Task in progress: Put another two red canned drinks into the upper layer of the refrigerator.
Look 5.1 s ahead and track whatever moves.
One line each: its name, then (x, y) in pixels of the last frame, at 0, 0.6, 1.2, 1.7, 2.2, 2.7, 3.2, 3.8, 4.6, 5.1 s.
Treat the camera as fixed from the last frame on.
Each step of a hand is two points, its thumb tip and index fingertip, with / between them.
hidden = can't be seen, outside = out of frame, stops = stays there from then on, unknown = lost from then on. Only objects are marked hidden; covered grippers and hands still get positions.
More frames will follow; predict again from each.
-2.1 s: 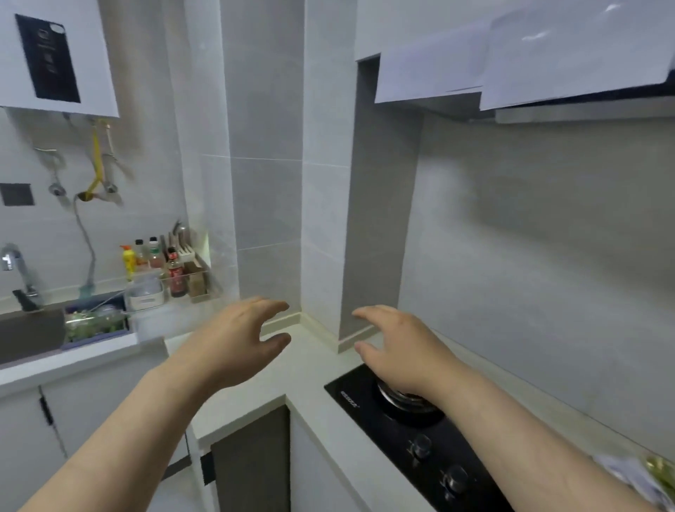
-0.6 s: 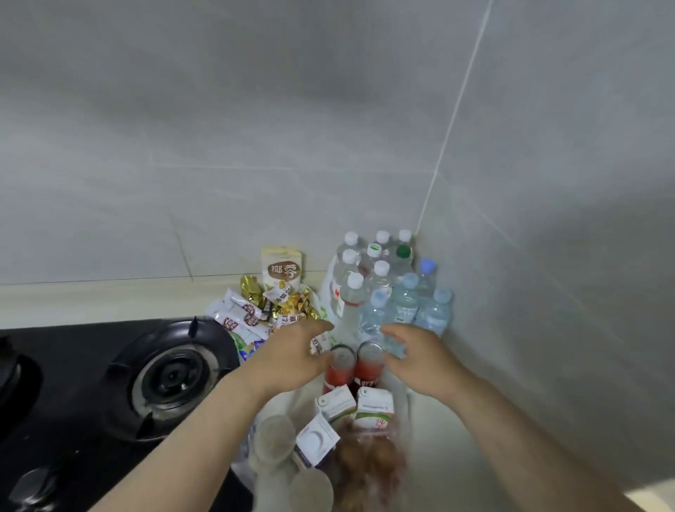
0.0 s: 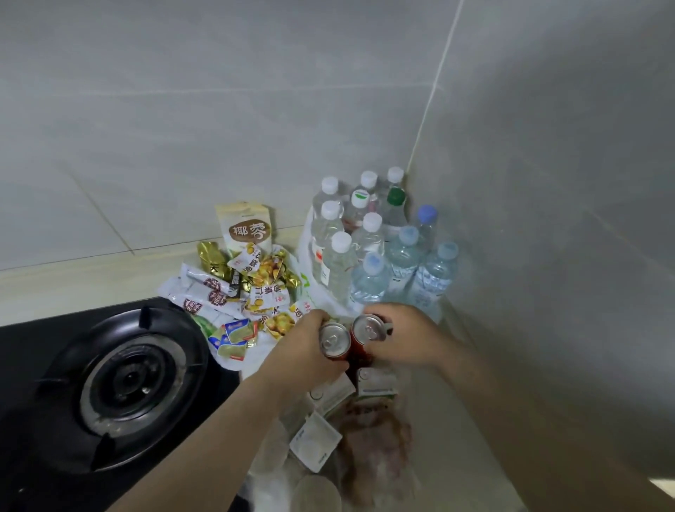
red cola can: (335, 350) (327, 322) (402, 316) outside hidden hidden hidden hidden hidden hidden
red cola can: (365, 341) (373, 325) (503, 334) outside hidden hidden hidden hidden hidden hidden
left hand: (347, 366)/(335, 329) (336, 327)/(324, 287) (418, 287)/(428, 239) outside unknown
right hand: (369, 346)/(376, 334) (377, 332)/(376, 298) (505, 302)/(527, 263) outside unknown

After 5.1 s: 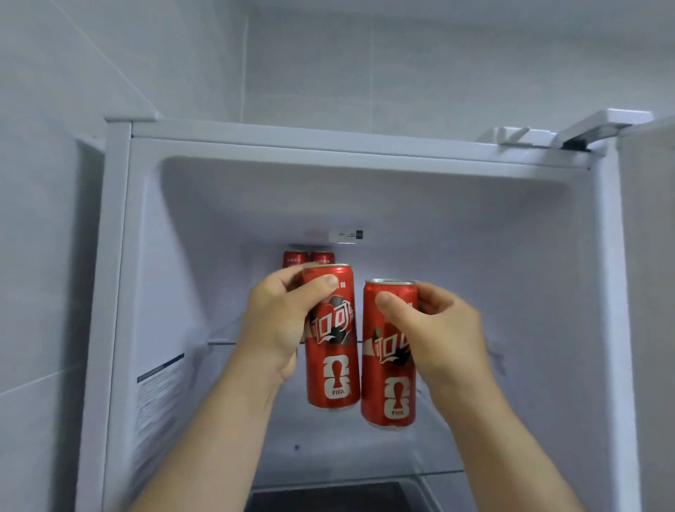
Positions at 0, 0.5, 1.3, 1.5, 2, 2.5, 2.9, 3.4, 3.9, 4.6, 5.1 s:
red cola can: (331, 337) (317, 289) (312, 287) (312, 287) (311, 287) (321, 286) (332, 285) (347, 285) stops
red cola can: (389, 354) (388, 292) (389, 289) (390, 288) (388, 288) (384, 287) (381, 286) (379, 286) stops
left hand: (333, 277)/(329, 269) (319, 238)/(314, 236) (320, 246)/(318, 243) (320, 249)/(320, 245) (325, 271)/(313, 266) (335, 275)/(326, 270) (349, 279)/(329, 271) (357, 282)/(342, 274) (358, 281)/(343, 273) (351, 281)/(345, 251) (349, 279)/(342, 255)
right hand: (378, 295)/(393, 285) (377, 242)/(396, 245) (375, 247)/(389, 246) (377, 249)/(392, 246) (381, 285)/(388, 271) (374, 283)/(382, 275) (369, 286)/(378, 278) (368, 287)/(378, 278) (369, 286)/(377, 278) (373, 294)/(377, 284) (371, 293)/(375, 283)

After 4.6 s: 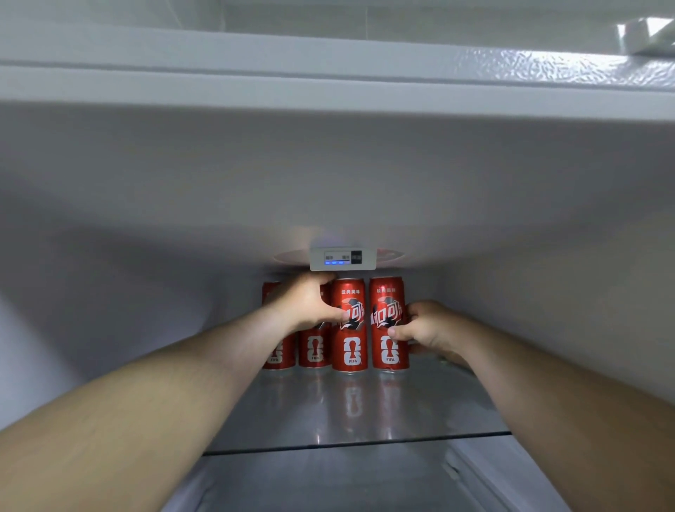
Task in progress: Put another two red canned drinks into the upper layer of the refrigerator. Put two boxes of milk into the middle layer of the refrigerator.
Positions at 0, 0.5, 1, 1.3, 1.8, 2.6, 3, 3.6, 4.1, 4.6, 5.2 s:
left hand: (352, 321)/(342, 279) (350, 318)/(340, 284) (348, 316)/(338, 281) (348, 315)/(338, 280) (341, 317)/(334, 278) (295, 361)/(288, 364) (259, 393)/(254, 369) outside/(260, 496) unknown
right hand: (383, 337)/(389, 321) (381, 335)/(386, 320) (378, 335)/(383, 319) (377, 333)/(382, 319) (383, 336)/(393, 322) (378, 327)/(376, 320) (385, 366)/(371, 349) outside/(453, 470) unknown

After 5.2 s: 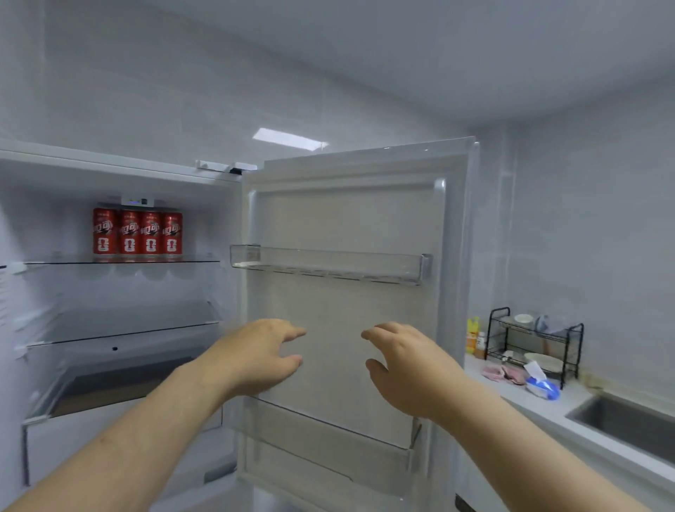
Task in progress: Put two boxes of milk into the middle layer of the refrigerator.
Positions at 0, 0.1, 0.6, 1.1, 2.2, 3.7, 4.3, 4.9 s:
left hand: (303, 351)/(308, 320) (341, 359)/(343, 327) (619, 446)/(610, 398) outside unknown
right hand: (368, 351)/(360, 327) (411, 368)/(400, 337) outside outside unknown

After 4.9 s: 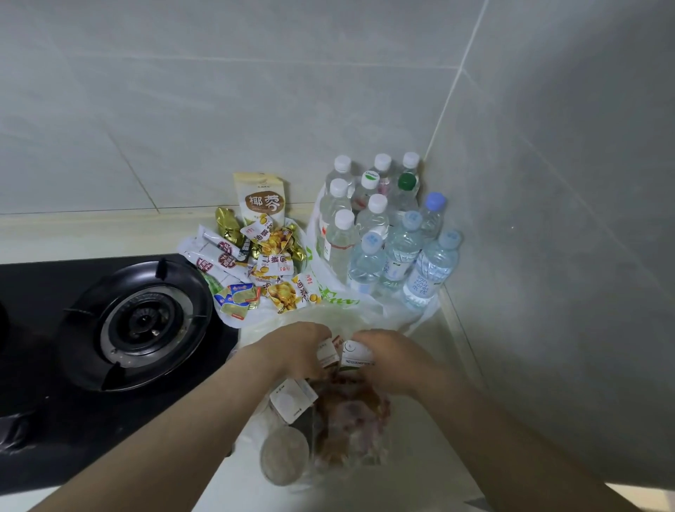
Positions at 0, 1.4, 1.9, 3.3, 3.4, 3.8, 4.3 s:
white and green milk carton: (328, 354) (113, 340) outside hidden hidden hidden hidden
white and green milk carton: (356, 356) (232, 288) (28, 432) hidden hidden hidden hidden
left hand: (326, 373)/(330, 340) (112, 300)/(80, 278) outside unknown
right hand: (357, 368)/(354, 355) (227, 265)/(227, 224) outside unknown

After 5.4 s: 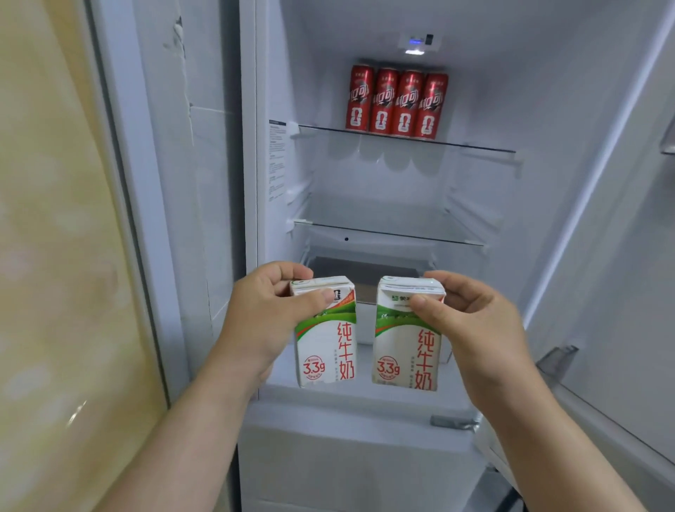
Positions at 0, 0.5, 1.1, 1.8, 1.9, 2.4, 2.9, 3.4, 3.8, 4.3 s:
white and green milk carton: (325, 330) (340, 224) (357, 199) (356, 197) (354, 196) (354, 191) (354, 185) (349, 182) (347, 181) (343, 182)
white and green milk carton: (408, 334) (402, 231) (403, 200) (399, 202) (399, 202) (388, 195) (382, 188) (374, 185) stops
left hand: (326, 295)/(311, 279) (346, 199)/(331, 185) (363, 176)/(352, 166) (357, 195)/(359, 171) (356, 198)/(358, 170) (354, 191)/(356, 164) (351, 184)/(354, 162) (346, 181)/(350, 161) (339, 179)/(344, 156) (334, 182)/(341, 157)
right hand: (411, 300)/(422, 277) (407, 204)/(417, 191) (413, 174)/(422, 165) (398, 194)/(402, 172) (397, 205)/(401, 176) (388, 195)/(394, 172) (382, 190)/(387, 168) (375, 186)/(378, 166) stops

